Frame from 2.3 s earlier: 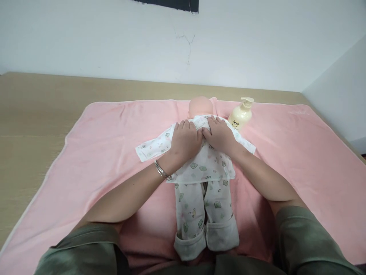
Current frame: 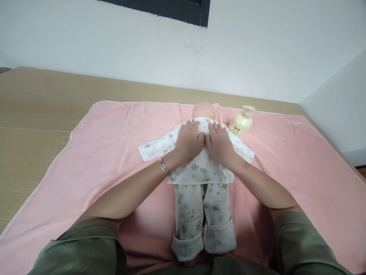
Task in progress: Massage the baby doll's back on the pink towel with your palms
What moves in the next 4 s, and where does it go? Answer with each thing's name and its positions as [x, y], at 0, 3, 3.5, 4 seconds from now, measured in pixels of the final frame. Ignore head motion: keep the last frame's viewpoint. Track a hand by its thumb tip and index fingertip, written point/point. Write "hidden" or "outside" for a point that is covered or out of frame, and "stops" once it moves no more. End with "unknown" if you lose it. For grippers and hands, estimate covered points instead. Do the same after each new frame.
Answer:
baby doll in white patterned pajamas: [201, 166] [199, 162] [198, 162] [196, 160]
right hand: [206, 135]/[208, 124] [204, 138]/[200, 126] [204, 138]/[199, 126] [234, 115]/[235, 94]

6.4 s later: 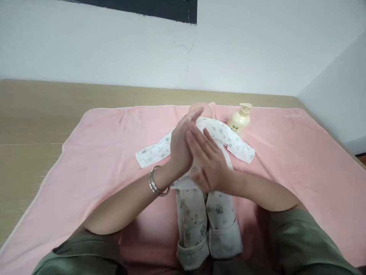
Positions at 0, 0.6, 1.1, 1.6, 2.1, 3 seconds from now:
right hand: [186, 176]/[176, 140] [201, 143]/[197, 130] [201, 142]/[201, 129] [201, 139]/[206, 123] [202, 140]/[205, 127] [205, 133]/[207, 123]

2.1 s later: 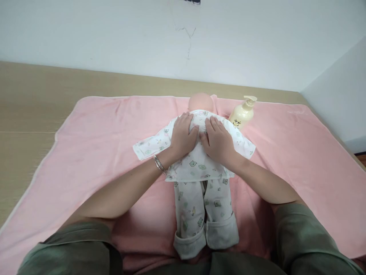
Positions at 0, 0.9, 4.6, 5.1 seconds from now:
right hand: [202, 133]/[205, 120] [205, 126]/[208, 116] [203, 129]/[205, 116] [203, 129]/[205, 116]

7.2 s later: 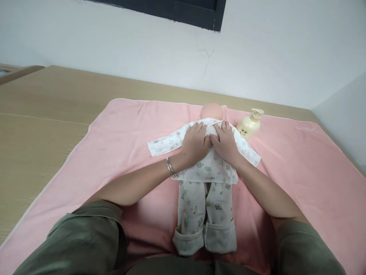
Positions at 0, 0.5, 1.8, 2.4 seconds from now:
left hand: [208, 135]/[206, 126] [207, 137]/[208, 129] [210, 122]/[207, 123] [237, 98]/[248, 105]
right hand: [211, 135]/[212, 126] [212, 133]/[217, 125] [220, 132]/[217, 123] [250, 117]/[251, 105]

